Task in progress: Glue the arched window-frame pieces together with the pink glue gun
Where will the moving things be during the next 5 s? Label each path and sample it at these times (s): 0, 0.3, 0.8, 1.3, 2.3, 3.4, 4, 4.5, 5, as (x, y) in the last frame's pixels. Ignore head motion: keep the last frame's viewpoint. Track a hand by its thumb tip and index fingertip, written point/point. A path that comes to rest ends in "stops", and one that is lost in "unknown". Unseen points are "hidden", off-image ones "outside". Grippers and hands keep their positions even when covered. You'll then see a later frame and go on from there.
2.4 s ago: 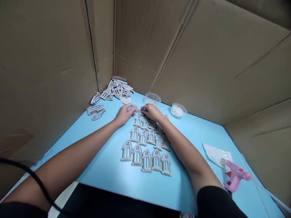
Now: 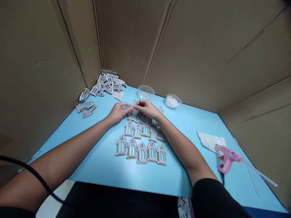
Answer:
stack of translucent plastic panes: (126, 107) (125, 106) (125, 106) (126, 106) (127, 108) (133, 112) (131, 111) stops
translucent plastic pane: (134, 107) (144, 100) (151, 103) (151, 105) hidden hidden hidden hidden hidden
translucent plastic pane: hidden hidden hidden hidden hidden (141, 113) (166, 104) (164, 107) (163, 106)
left hand: (136, 109)/(133, 109) (135, 108)/(133, 109) (135, 107)/(132, 108) (135, 107)/(131, 108) (138, 110)/(135, 110) (145, 115)/(140, 116) (142, 113)/(138, 115) stops
right hand: (133, 106)/(135, 109) (142, 104)/(141, 100) (149, 106)/(148, 103) (149, 107)/(148, 104) (159, 106)/(158, 103) (140, 115)/(140, 113) (165, 107)/(165, 104) (164, 109)/(162, 106) (162, 109)/(162, 106)

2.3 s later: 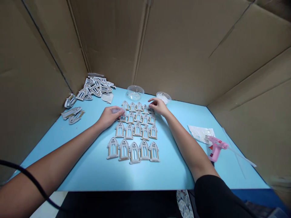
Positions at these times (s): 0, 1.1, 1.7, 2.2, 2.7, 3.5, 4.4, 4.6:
stack of translucent plastic panes: (116, 111) (122, 114) (119, 113) (119, 112) (119, 113) (120, 114) (110, 107) (108, 107)
translucent plastic pane: hidden (130, 114) (156, 103) (154, 105) (153, 105) hidden hidden hidden
translucent plastic pane: hidden hidden hidden hidden hidden (134, 110) (130, 110) (124, 111)
left hand: (127, 111)/(125, 112) (134, 116)/(129, 117) (131, 114)/(127, 116) (132, 114)/(127, 115) (132, 114)/(127, 115) (133, 115)/(128, 117) (122, 106)/(119, 111) (120, 105)/(117, 110)
right hand: (149, 106)/(148, 103) (129, 117)/(129, 114) (155, 106)/(155, 102) (154, 107)/(153, 105) (153, 108)/(152, 105) (136, 112)/(137, 112) (130, 111)/(132, 109) (125, 112)/(125, 110)

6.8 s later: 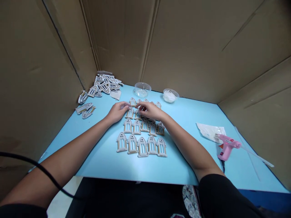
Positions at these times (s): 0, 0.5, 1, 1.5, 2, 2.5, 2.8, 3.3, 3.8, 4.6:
stack of translucent plastic panes: (124, 107) (124, 109) (126, 109) (127, 110) (128, 110) (130, 112) (131, 113) (133, 115) (130, 111) hidden
translucent plastic pane: (134, 107) (136, 111) (137, 113) hidden hidden hidden hidden hidden hidden hidden
translucent plastic pane: hidden hidden hidden (135, 108) (147, 111) (145, 114) (145, 113) hidden hidden hidden
translucent plastic pane: hidden hidden hidden hidden hidden hidden hidden (140, 115) (153, 113) (154, 115)
left hand: (132, 106)/(131, 107) (133, 107)/(130, 112) (134, 109)/(131, 113) (137, 112)/(132, 116) (134, 109)/(135, 112) (140, 117)/(139, 119) (140, 117)/(139, 119) (141, 117)/(139, 120) (136, 111)/(137, 111) (130, 110)/(136, 106)
right hand: (140, 112)/(135, 111) (138, 113)/(138, 111) (137, 115)/(138, 112) (137, 107)/(138, 109) (147, 110)/(148, 108) (146, 112)/(146, 111) (145, 113)/(147, 111) (139, 115)/(139, 114) (158, 113)/(154, 111) (153, 116)/(154, 114)

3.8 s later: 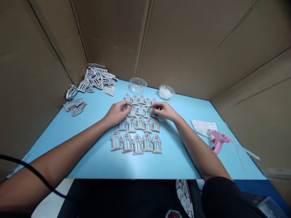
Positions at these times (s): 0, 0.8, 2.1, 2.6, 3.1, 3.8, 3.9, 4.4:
stack of translucent plastic panes: (125, 108) hidden hidden (133, 114) (129, 112) (121, 104) stops
translucent plastic pane: hidden hidden hidden (137, 115) (142, 114) (156, 110) stops
left hand: (131, 108)/(131, 108) (125, 106)/(130, 103) (129, 111)/(136, 100) (139, 118)/(141, 112) (136, 112)/(134, 105) (127, 106)/(126, 97) (127, 104)/(127, 98) (128, 103)/(128, 100)
right hand: (153, 110)/(150, 108) (148, 113)/(150, 110) (145, 109)/(140, 109) (137, 114)/(138, 115) (145, 114)/(144, 114) (156, 112)/(158, 109) (156, 112)/(158, 110) (157, 109)/(155, 109)

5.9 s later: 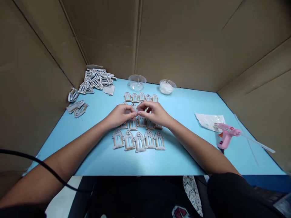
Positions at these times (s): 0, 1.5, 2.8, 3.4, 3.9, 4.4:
stack of translucent plastic panes: (130, 111) (118, 102) (125, 108) (122, 103) (124, 107) (126, 107)
translucent plastic pane: (137, 113) (122, 123) stops
translucent plastic pane: hidden hidden (131, 110) (132, 122) (133, 124) (133, 124)
translucent plastic pane: hidden hidden hidden hidden (134, 106) (139, 116)
left hand: (141, 114)/(135, 117) (127, 101)/(126, 103) (134, 109)/(131, 110) (128, 103)/(127, 95) (135, 108)/(130, 110) (132, 105)/(135, 106)
right hand: (139, 112)/(139, 110) (123, 122)/(124, 121) (134, 112)/(133, 110) (134, 122)/(133, 121) (133, 111)/(136, 105) (144, 117)/(137, 117)

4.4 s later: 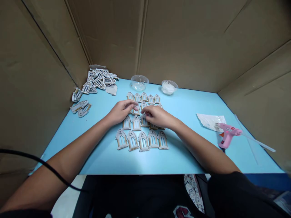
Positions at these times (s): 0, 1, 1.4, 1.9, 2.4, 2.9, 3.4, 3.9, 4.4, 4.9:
stack of translucent plastic panes: (130, 107) (130, 108) (131, 109) (135, 116) (128, 106) (125, 105) (134, 114) (136, 116) hidden hidden
translucent plastic pane: hidden hidden hidden (141, 118) (152, 118) (152, 120) (152, 121) stops
translucent plastic pane: hidden hidden hidden hidden hidden hidden hidden (145, 119) (161, 120) (161, 122)
left hand: (136, 105)/(138, 106) (138, 108)/(137, 108) (139, 109)/(136, 110) (143, 119)/(139, 120) (130, 108)/(134, 100) (134, 102)/(131, 99) (142, 116)/(139, 115) (145, 117)/(146, 106) (128, 107)/(130, 96) (132, 105)/(130, 92)
right hand: (147, 117)/(141, 117) (145, 119)/(145, 118) (144, 121)/(144, 120) (143, 119)/(143, 118) (154, 118)/(152, 120) (154, 121)/(153, 120) (148, 117)/(152, 115) (153, 119)/(146, 118) (161, 119)/(162, 119) (160, 121)/(162, 119)

